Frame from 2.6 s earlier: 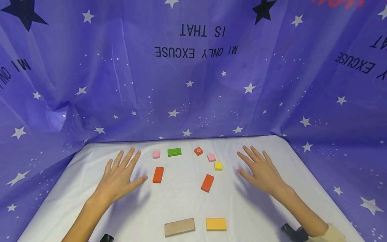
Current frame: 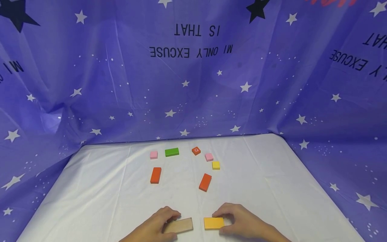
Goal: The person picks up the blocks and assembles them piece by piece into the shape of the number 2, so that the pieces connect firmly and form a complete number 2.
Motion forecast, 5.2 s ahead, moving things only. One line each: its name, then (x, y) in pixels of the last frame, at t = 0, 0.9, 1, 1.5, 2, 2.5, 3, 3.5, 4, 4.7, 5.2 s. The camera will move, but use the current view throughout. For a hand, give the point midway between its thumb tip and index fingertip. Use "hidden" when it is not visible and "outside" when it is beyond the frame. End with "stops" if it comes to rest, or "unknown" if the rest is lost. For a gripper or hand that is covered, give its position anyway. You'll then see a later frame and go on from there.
long natural wood block: (178, 227) (179, 225) (179, 223) (179, 215) (179, 210) stops
yellow rectangular block: (214, 223) (214, 223) (214, 223) (214, 223) (214, 223) (213, 221) (209, 213) (202, 208) stops
left hand: (177, 228) (177, 228) (178, 227) (178, 217) (178, 212) stops
right hand: (215, 226) (215, 226) (215, 226) (215, 226) (215, 226) (214, 224) (210, 215) (204, 209) (202, 208) (193, 210) (191, 210)

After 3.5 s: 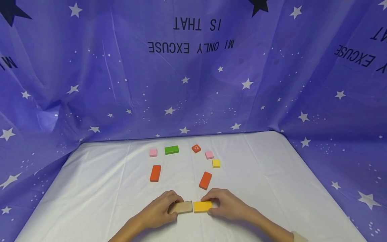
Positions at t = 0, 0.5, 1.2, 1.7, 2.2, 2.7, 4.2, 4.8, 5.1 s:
right hand: (204, 208) (202, 207) (193, 209) stops

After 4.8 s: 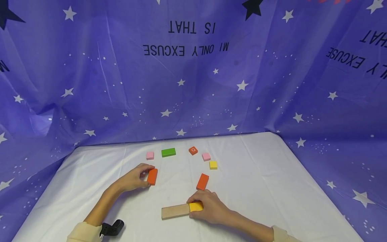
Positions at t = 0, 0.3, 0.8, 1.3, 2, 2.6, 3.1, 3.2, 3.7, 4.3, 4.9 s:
red-orange rectangular block: (152, 177) (153, 178) (159, 183) (168, 189) (173, 194) stops
left hand: (151, 177) (152, 178) (157, 184) (166, 190) (172, 196) (174, 197) (174, 197) (174, 198) (175, 197) (176, 193) (177, 196)

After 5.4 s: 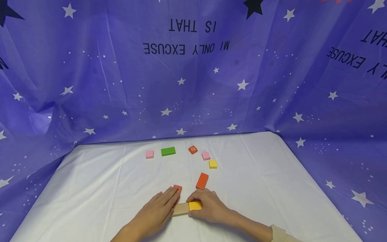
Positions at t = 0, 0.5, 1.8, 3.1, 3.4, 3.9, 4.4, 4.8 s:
red-orange rectangular block: (202, 182) (202, 182) (202, 181) (200, 181) (197, 180) (189, 180) (185, 179) (183, 178)
right hand: (186, 211) (187, 211) (202, 183) (200, 182) (197, 182) (190, 181) (186, 180) (183, 180)

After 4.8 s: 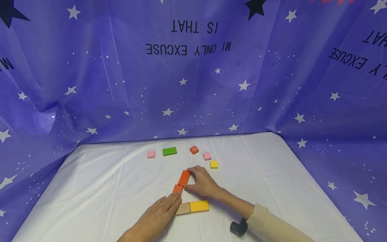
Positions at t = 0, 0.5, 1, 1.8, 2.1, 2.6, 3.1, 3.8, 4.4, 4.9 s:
small yellow square block: (214, 165) (214, 165) (214, 165) (214, 165) (214, 165) (214, 165) (214, 163) (210, 163) (199, 159) (191, 157)
right hand: (185, 180) (184, 180) (183, 180) (192, 172) (204, 166) (214, 163) (214, 164) (210, 165) (199, 160) (191, 157)

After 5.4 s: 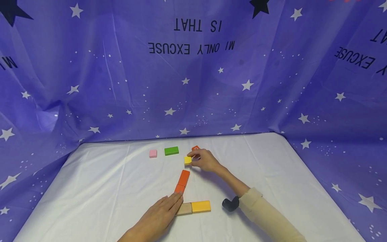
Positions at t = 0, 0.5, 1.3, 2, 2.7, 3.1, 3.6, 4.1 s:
right hand: (188, 161) (187, 165) (186, 167) (186, 167) (186, 167) (191, 160) (205, 153) (209, 156)

